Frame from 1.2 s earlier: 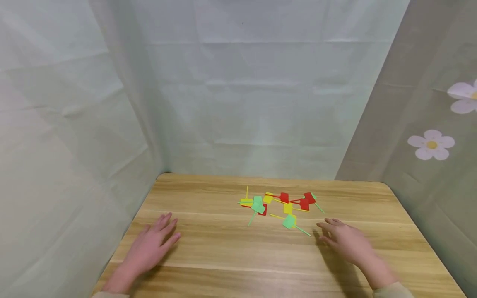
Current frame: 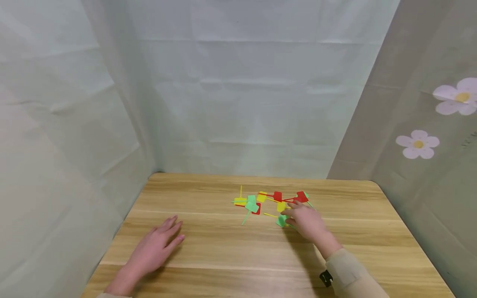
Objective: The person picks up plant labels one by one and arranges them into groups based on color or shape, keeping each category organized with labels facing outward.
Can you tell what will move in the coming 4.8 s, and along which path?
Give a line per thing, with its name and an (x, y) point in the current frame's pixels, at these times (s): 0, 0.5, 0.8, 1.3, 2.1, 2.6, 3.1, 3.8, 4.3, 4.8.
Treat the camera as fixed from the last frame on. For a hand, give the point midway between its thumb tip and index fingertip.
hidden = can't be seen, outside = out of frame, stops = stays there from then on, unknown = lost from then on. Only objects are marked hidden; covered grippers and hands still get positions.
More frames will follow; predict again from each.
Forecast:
green plastic plant label: (282, 221) (282, 221) (282, 221) (282, 221) (282, 220) (282, 218) (283, 217) (277, 225) (221, 229) (192, 233)
right hand: (276, 220) (275, 220) (275, 221) (277, 219) (278, 220) (275, 223) (276, 221) (275, 221) (220, 225) (191, 231)

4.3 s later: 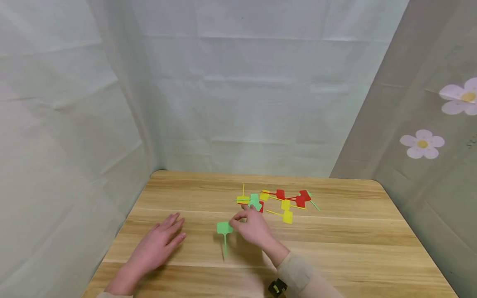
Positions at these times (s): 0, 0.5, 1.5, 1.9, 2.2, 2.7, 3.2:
green plastic plant label: (224, 228) (196, 232) (196, 235) stops
right hand: (223, 223) (195, 229) (200, 235) (201, 234) (203, 233) (208, 227) (219, 221)

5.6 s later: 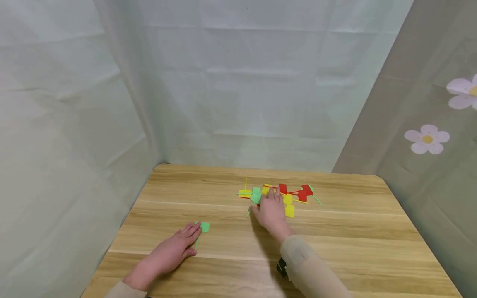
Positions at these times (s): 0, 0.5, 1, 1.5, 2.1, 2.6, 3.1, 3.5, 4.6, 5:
green plastic plant label: (256, 199) (256, 199) (256, 199) (255, 198) (254, 199) (253, 199) (254, 199) (242, 213) (234, 214) (233, 216)
right hand: (249, 203) (251, 210) (250, 209) (251, 207) (255, 206) (253, 207) (251, 205) (253, 208) (229, 222) (229, 219)

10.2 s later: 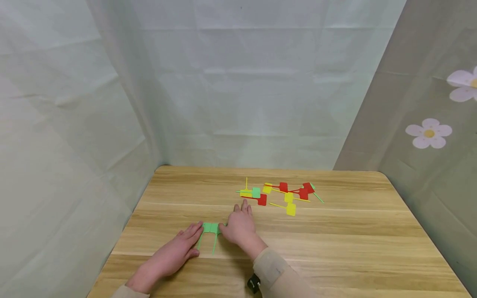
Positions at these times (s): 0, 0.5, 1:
left hand: (192, 240) (206, 237) (210, 240)
right hand: (219, 226) (227, 217) (238, 215)

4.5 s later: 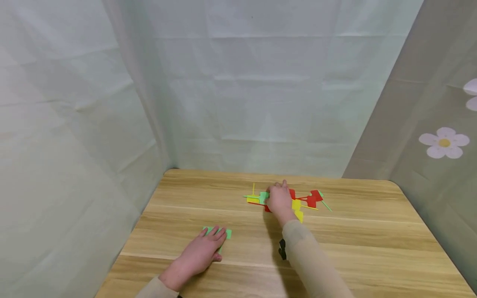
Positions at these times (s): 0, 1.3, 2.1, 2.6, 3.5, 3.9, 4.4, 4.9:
green plastic plant label: (264, 198) (260, 207) (250, 226) (243, 235) (239, 235) stops
right hand: (258, 198) (254, 206) (240, 224) (233, 232) (229, 232) stops

